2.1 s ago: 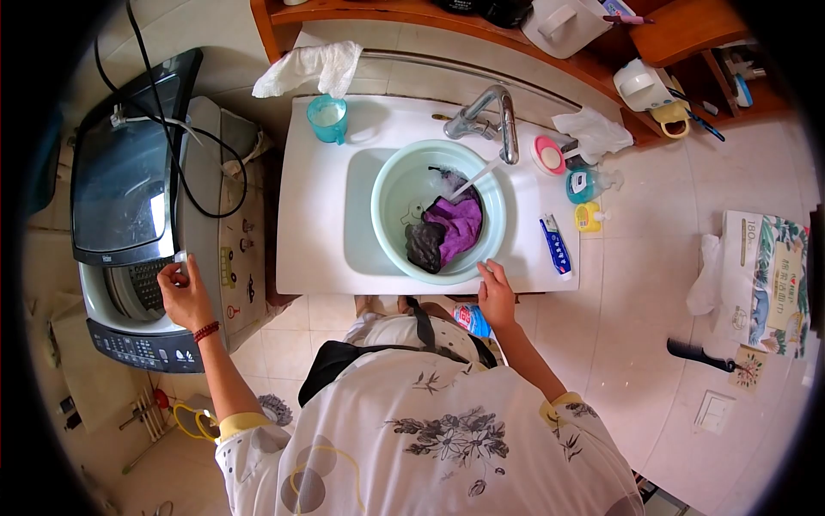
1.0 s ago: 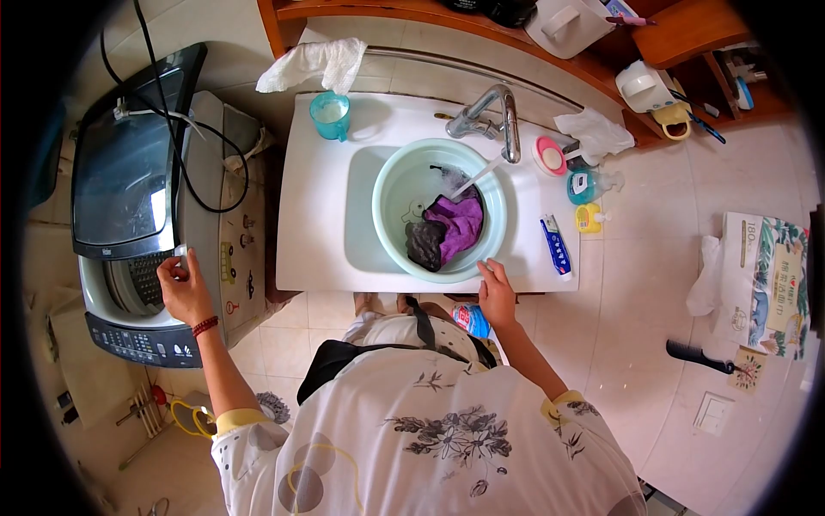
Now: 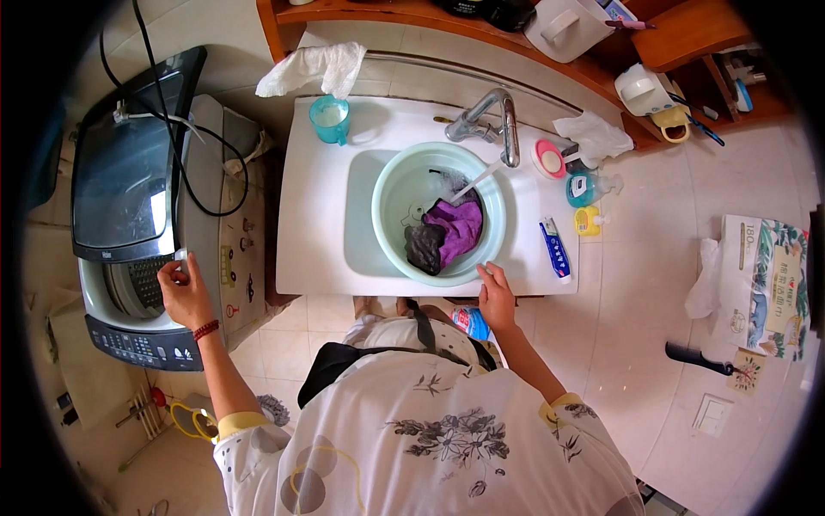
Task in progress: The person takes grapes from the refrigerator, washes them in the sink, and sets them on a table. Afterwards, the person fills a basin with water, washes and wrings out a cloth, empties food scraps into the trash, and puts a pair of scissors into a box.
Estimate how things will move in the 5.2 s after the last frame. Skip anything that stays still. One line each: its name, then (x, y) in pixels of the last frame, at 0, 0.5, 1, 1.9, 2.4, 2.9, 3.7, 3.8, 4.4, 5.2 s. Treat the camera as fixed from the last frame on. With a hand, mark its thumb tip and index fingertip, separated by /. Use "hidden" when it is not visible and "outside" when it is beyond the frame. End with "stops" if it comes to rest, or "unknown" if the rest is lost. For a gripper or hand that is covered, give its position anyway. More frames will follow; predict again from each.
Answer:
right hand: (488, 286)/(481, 268) (488, 285)/(481, 267) (489, 286)/(481, 267) (490, 286)/(481, 267) (497, 261)/(490, 255) (522, 147)/(522, 124) (519, 142)/(514, 116) (520, 141)/(514, 115) (522, 142)/(515, 116) (506, 131)/(507, 121)

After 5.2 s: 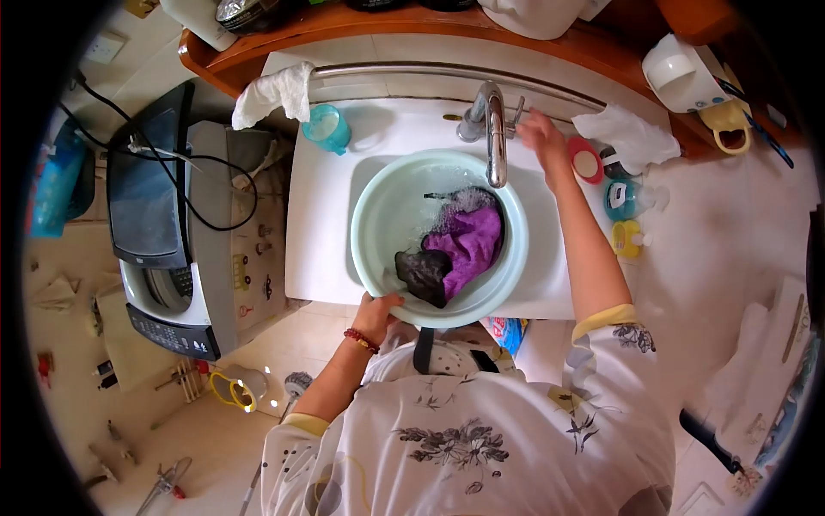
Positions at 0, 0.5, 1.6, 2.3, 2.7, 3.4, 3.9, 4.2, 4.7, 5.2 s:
pale green plastic basin: (440, 239) (455, 290) (540, 515) (644, 492) (696, 451) (748, 388) (771, 341) (782, 317) (790, 284) (794, 270)
left hand: (399, 298)/(401, 287) (387, 333)/(391, 313) (527, 507)/(531, 497) (647, 482)/(648, 478) (697, 448)/(697, 443) (751, 381)/(749, 378) (774, 333)/(772, 331) (784, 309)/(782, 307) (791, 278)/(790, 275) (794, 261)/(793, 260)
right hand: (519, 130)/(525, 117) (527, 314)/(535, 296) outside (625, 509)/(628, 509) (687, 467)/(688, 466) (742, 406)/(742, 406) (768, 358)/(769, 357) (779, 334)/(779, 334) (789, 299)/(790, 299) (795, 283)/(797, 284)

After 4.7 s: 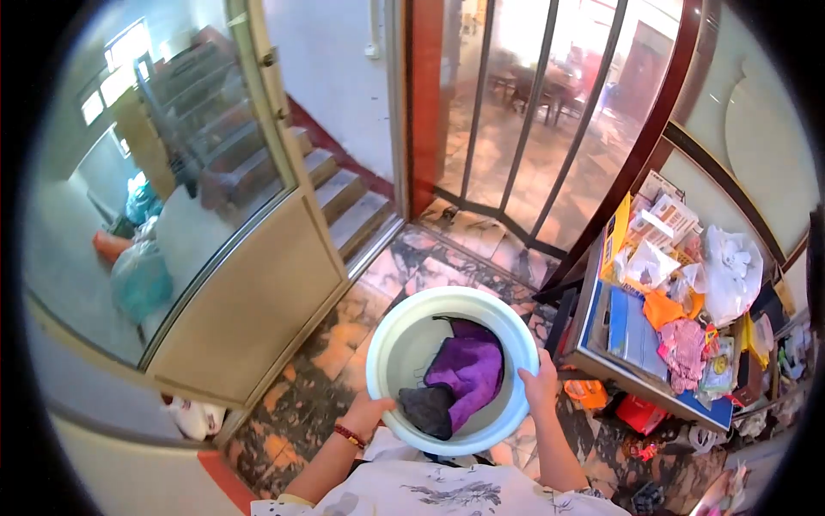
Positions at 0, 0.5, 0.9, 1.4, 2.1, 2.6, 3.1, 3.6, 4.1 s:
pale green plastic basin: (452, 370) (486, 186) (511, 134) (528, 116) (580, 105) (601, 101) (609, 115) (621, 112) (629, 109)
left hand: (394, 404)/(396, 390) (444, 199)/(445, 201) (485, 143)/(484, 146) (511, 117)/(510, 120) (565, 104)/(563, 107) (587, 93)/(588, 97) (597, 107)/(597, 111) (611, 102)/(612, 105) (620, 100)/(621, 103)
right hand: (521, 371)/(532, 350) (531, 190)/(540, 173) (542, 136)/(545, 123) (554, 122)/(555, 113) (601, 112)/(603, 105) (620, 111)/(625, 108) (619, 122)/(628, 124) (630, 121)/(636, 124) (637, 117)/(642, 119)

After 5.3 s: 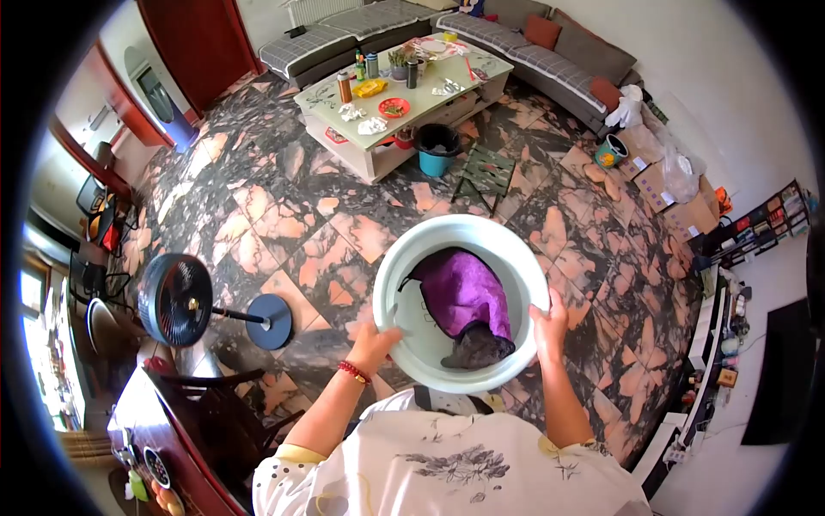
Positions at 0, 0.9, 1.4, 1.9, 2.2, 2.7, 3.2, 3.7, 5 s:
pale green plastic basin: (462, 303) (463, 116) (449, 110) (428, 122) (406, 127) (377, 136) (376, 128) stops
small red plastic basket: (393, 107) (393, 107) (393, 107) (393, 107) (393, 107) (393, 107) (442, 110) (437, 121) (444, 123)
green bean pod scraps: (393, 110) (393, 110) (393, 110) (393, 110) (393, 110) (391, 110) (442, 113) hidden hidden
left hand: (400, 332)/(402, 325) (424, 115)/(423, 115) (418, 107)/(417, 108) (417, 126)/(412, 133) (402, 137)/(398, 144) (377, 146)/(373, 150) stops
right hand: (534, 304)/(544, 285) (501, 111)/(505, 109) (475, 102)/(478, 107) (448, 104)/(447, 107) (416, 105)/(417, 109) (403, 110)/(405, 113) (451, 116)/(454, 117) (449, 132)/(446, 120) (454, 128)/(455, 128)

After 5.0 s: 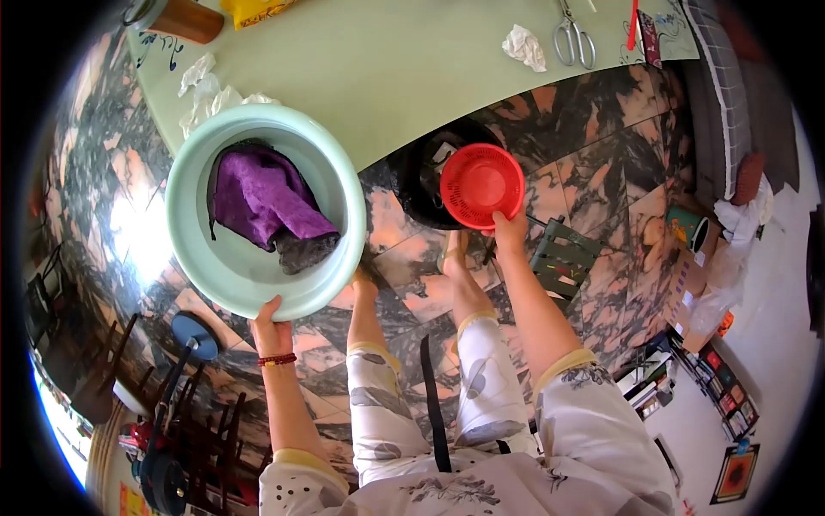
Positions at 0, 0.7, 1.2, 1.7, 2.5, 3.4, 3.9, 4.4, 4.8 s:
pale green plastic basin: (266, 212) (391, 259) (455, 239) (464, 222) stops
purple and grey cloth: (268, 203) (268, 203) (268, 203) (268, 203) (268, 203) (268, 203) (477, 210) (469, 200) (476, 212)
small red plastic basket: (482, 186) (490, 198) (550, 252) (570, 239) (545, 223) (362, 223) hidden hidden hidden
left hand: (276, 298)/(264, 282) (347, 341)/(337, 318) (405, 291)/(397, 271) (418, 258)/(411, 250) (421, 247)/(413, 240) (341, 257)/(345, 255) (329, 158)/(329, 151) (322, 164)/(325, 161) (415, 223)/(409, 217)
right hand: (498, 207)/(504, 197) (487, 225)/(490, 215) (552, 265)/(558, 258) (575, 256)/(585, 250) (550, 230)/(551, 222) (417, 239)/(430, 217) (459, 227)/(463, 202) (474, 209)/(484, 184) (474, 242)/(489, 230)

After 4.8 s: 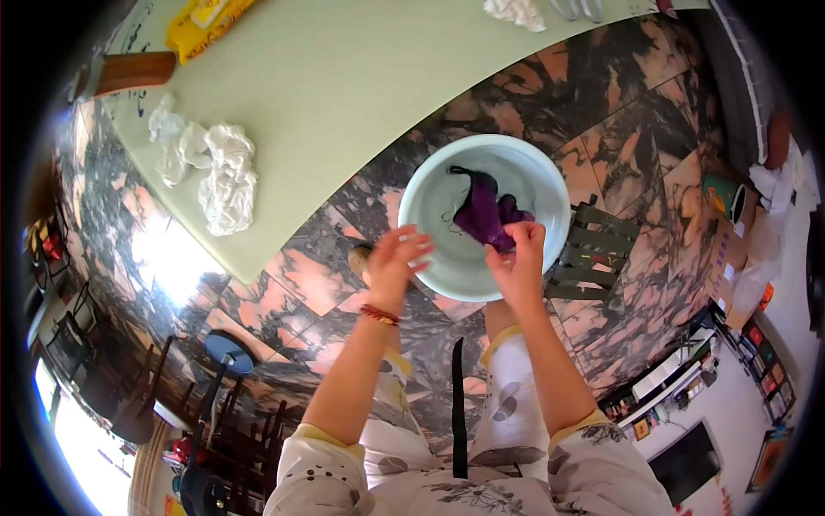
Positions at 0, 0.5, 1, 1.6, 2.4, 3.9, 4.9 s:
purple and grey cloth: (487, 212) (560, 298) (562, 275) (513, 215) (577, 269) (573, 276) (516, 226)
left hand: (414, 234)/(410, 225) (489, 239)/(495, 238) (491, 220)/(508, 233) (467, 231)/(434, 220) (482, 215)/(509, 231) (485, 209)/(510, 229) (470, 204)/(472, 215)
right hand: (487, 248)/(503, 232) (499, 305)/(521, 282) (512, 246)/(519, 252) (498, 235)/(522, 198) (485, 280)/(496, 281) (481, 285)/(490, 285) (504, 244)/(498, 231)

